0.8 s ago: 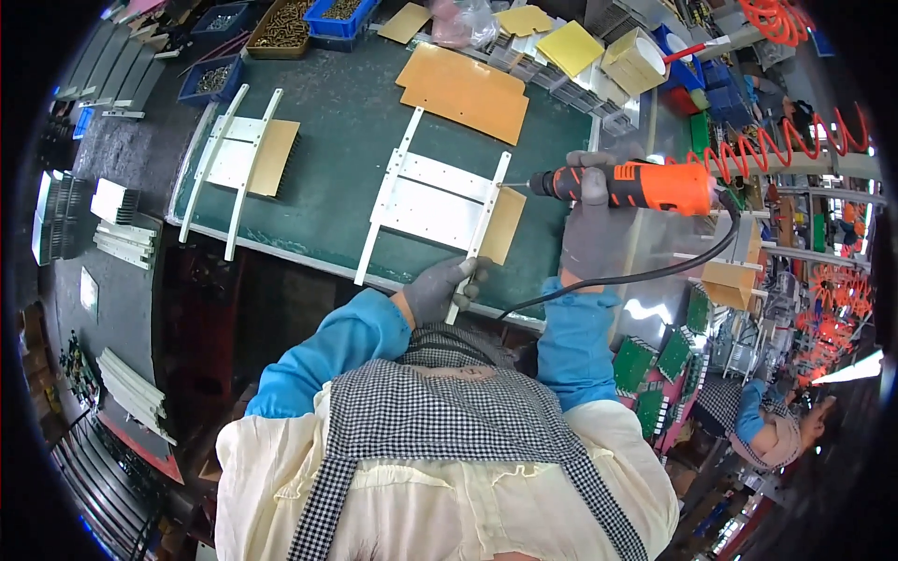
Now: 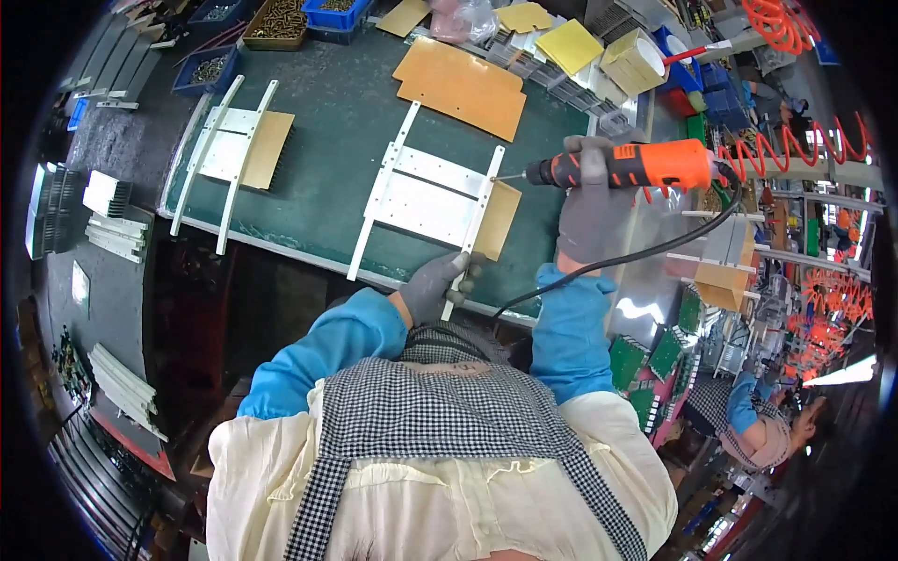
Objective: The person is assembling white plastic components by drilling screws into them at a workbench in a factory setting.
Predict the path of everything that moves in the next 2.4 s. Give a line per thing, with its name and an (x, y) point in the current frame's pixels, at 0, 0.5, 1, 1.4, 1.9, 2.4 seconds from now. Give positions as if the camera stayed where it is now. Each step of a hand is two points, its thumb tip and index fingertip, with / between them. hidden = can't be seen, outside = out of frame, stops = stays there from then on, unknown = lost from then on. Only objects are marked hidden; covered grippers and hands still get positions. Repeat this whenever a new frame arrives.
orange and black electric screwdriver: (626, 165) (612, 150) (650, 227) (618, 236) (631, 256) (625, 262)
long white rail with holes: (476, 229) (474, 229) (458, 223) (463, 228) stops
left hand: (462, 255)/(481, 260) (463, 257)/(479, 262) (423, 274)/(434, 259) (431, 270)/(443, 256) (421, 236)/(432, 244) (447, 230)/(452, 242)
right hand: (587, 152)/(602, 135) (564, 142)/(579, 132) (631, 221)/(650, 169) (581, 233)/(613, 184) (615, 246)/(620, 220) (604, 251)/(610, 236)

